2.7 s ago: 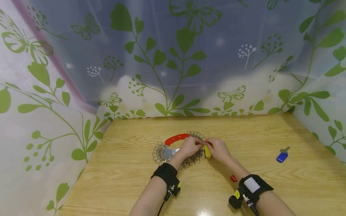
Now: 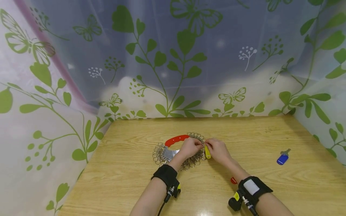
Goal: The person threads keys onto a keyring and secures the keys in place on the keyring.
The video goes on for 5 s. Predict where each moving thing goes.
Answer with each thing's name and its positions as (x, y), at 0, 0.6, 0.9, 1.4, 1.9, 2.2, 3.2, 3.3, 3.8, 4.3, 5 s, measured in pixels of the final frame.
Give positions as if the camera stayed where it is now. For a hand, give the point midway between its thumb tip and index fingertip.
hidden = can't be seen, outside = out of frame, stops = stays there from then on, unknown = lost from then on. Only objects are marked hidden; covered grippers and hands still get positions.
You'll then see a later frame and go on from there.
key with yellow tag: (208, 152) (207, 153) (207, 153) (207, 153) (206, 152) (205, 152) (206, 152) (206, 152) (212, 158) (211, 163) (211, 163)
left hand: (202, 144) (202, 144) (203, 144) (202, 145) (201, 144) (201, 144) (201, 144) (201, 144) (199, 149) (199, 157) (198, 157)
right hand: (204, 142) (202, 144) (203, 144) (203, 142) (202, 142) (201, 143) (202, 142) (203, 141) (209, 147) (222, 156) (235, 176)

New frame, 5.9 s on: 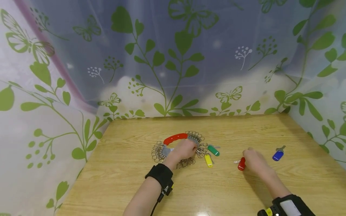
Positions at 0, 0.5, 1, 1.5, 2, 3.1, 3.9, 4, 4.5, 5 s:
key with red tag: (242, 164) (234, 145) (217, 155) (218, 155) (218, 156) (217, 157) (217, 158) (218, 159) (213, 163) (210, 159)
right hand: (243, 157) (228, 142) (216, 144) (217, 145) (217, 146) (216, 148) (216, 149) (215, 149) (203, 152) (202, 149)

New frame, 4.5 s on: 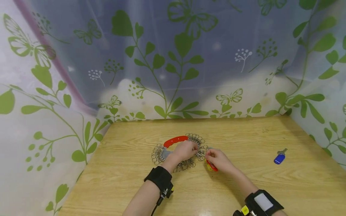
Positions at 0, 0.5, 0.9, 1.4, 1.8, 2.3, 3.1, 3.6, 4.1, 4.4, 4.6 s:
key with red tag: (212, 166) (209, 162) (209, 161) (208, 160) (203, 161) (202, 159) (200, 159) (199, 160) (199, 159) stops
right hand: (204, 154) (203, 151) (203, 150) (203, 150) (201, 151) (200, 146) (197, 147) stops

